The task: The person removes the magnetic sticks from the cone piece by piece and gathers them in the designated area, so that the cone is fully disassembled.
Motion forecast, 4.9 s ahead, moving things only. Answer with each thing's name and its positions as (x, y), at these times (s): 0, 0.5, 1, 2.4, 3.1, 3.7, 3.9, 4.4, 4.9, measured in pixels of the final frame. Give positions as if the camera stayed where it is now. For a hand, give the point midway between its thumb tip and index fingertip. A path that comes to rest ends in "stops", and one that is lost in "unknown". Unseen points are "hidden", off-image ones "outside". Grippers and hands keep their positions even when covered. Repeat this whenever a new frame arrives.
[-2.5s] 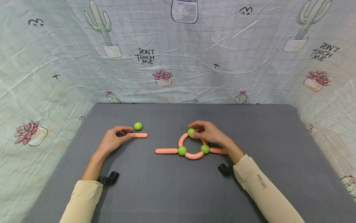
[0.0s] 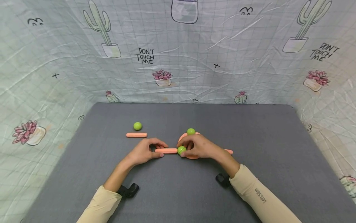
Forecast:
straight pink magnetic stick: (166, 151) (167, 150) (166, 150) (151, 146) (140, 144) (136, 143) stops
left hand: (165, 152) (165, 151) (164, 150) (146, 147) (136, 144) (131, 143) (130, 143) (130, 144) (132, 139)
right hand: (178, 153) (179, 153) (179, 152) (179, 151) (180, 152) (180, 151) (179, 151) (180, 151) (187, 142)

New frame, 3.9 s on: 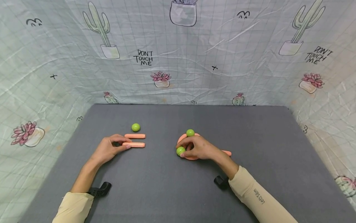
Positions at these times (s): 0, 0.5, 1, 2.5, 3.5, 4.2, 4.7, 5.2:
straight pink magnetic stick: (228, 152) (228, 152) (228, 152) (228, 152) (220, 152) (220, 151) (221, 153) (225, 145)
left hand: (128, 145) (128, 145) (131, 140) (182, 146) (201, 152) (204, 150) stops
right hand: (178, 153) (178, 152) (186, 144) (207, 145) (216, 152) (218, 153) (219, 153) (225, 146)

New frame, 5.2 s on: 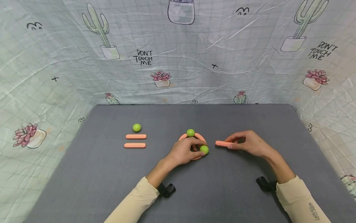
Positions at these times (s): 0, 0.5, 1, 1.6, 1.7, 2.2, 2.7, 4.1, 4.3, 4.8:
straight pink magnetic stick: (226, 144) (231, 139) (237, 134) (240, 129) stops
curved pink magnetic stick: (201, 137) (201, 137) (201, 137) (201, 137) (201, 137) (201, 137) (201, 137) (201, 143) (201, 146) (201, 147)
green magnetic ball: (190, 133) (190, 133) (190, 133) (190, 133) (190, 133) (190, 133) (190, 133) (196, 132) (200, 133) (200, 134)
curved pink magnetic stick: (182, 136) (182, 136) (182, 136) (182, 136) (182, 136) (182, 136) (182, 136) (186, 131) (188, 130) (189, 130)
green magnetic ball: (204, 150) (204, 150) (204, 150) (204, 150) (204, 150) (204, 150) (203, 150) (194, 151) stops
left hand: (205, 150) (204, 150) (204, 150) (204, 150) (204, 150) (204, 150) (202, 151) (194, 154) stops
right hand: (226, 145) (232, 139) (236, 135) (239, 130) (240, 129) (240, 130) (240, 125) (201, 148) (198, 151) (196, 153)

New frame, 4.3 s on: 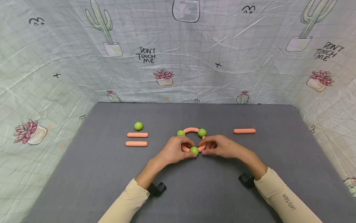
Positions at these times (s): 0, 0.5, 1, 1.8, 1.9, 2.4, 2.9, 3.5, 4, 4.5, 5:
curved pink magnetic stick: (203, 146) (203, 147) (205, 147) (211, 144) (211, 145) (213, 144) (212, 144) (212, 144) (209, 143) stops
curved pink magnetic stick: (185, 148) (185, 149) (181, 148) (175, 150) (175, 150) (173, 145) (172, 150) hidden hidden hidden hidden
green magnetic ball: (194, 151) (193, 152) (190, 152) (181, 156) (180, 157) (174, 157) (174, 157) (173, 157) stops
left hand: (195, 153) (194, 154) (191, 155) (183, 159) (182, 159) (176, 158) (183, 140) (195, 138) (197, 137) stops
right hand: (200, 150) (198, 152) (200, 154) (208, 152) (208, 152) (210, 149) (210, 139) (207, 139) (204, 138) (203, 139) (203, 140)

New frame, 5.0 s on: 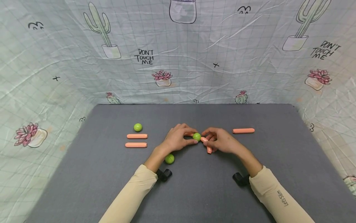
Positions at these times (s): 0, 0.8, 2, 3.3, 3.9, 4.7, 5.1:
curved pink magnetic stick: (207, 144) (212, 144) (220, 144) (243, 146) (253, 144) (256, 144) (256, 145)
right hand: (202, 140) (205, 141) (215, 145) (239, 146) (249, 145) (252, 145) (252, 145)

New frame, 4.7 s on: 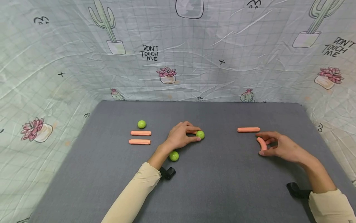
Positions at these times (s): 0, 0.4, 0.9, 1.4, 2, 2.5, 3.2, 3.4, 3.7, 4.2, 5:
green magnetic ball: (200, 134) (200, 135) (200, 135) (200, 136) (200, 136) (199, 136) (199, 137) (199, 137) (201, 135) (201, 131) (193, 126)
curved pink magnetic stick: (192, 132) (192, 132) (190, 131) (189, 134) (190, 137) (190, 139) (189, 139) stops
green magnetic ball: hidden hidden hidden (181, 142) (183, 149) (183, 151) stops
curved pink magnetic stick: hidden hidden hidden (173, 153) (183, 162) (185, 165) (185, 166) stops
green magnetic ball: (174, 156) (174, 156) (174, 156) (179, 163) (195, 170) (197, 172) (198, 173) stops
left hand: (200, 135) (200, 135) (194, 133) (189, 133) (190, 138) (190, 140) (190, 141) (190, 141) (190, 141) (190, 141) (187, 145)
right hand: (257, 144) (257, 145) (250, 136) (228, 134) (210, 137) (200, 137) (195, 139) (196, 139) (198, 136) (198, 132) (191, 127)

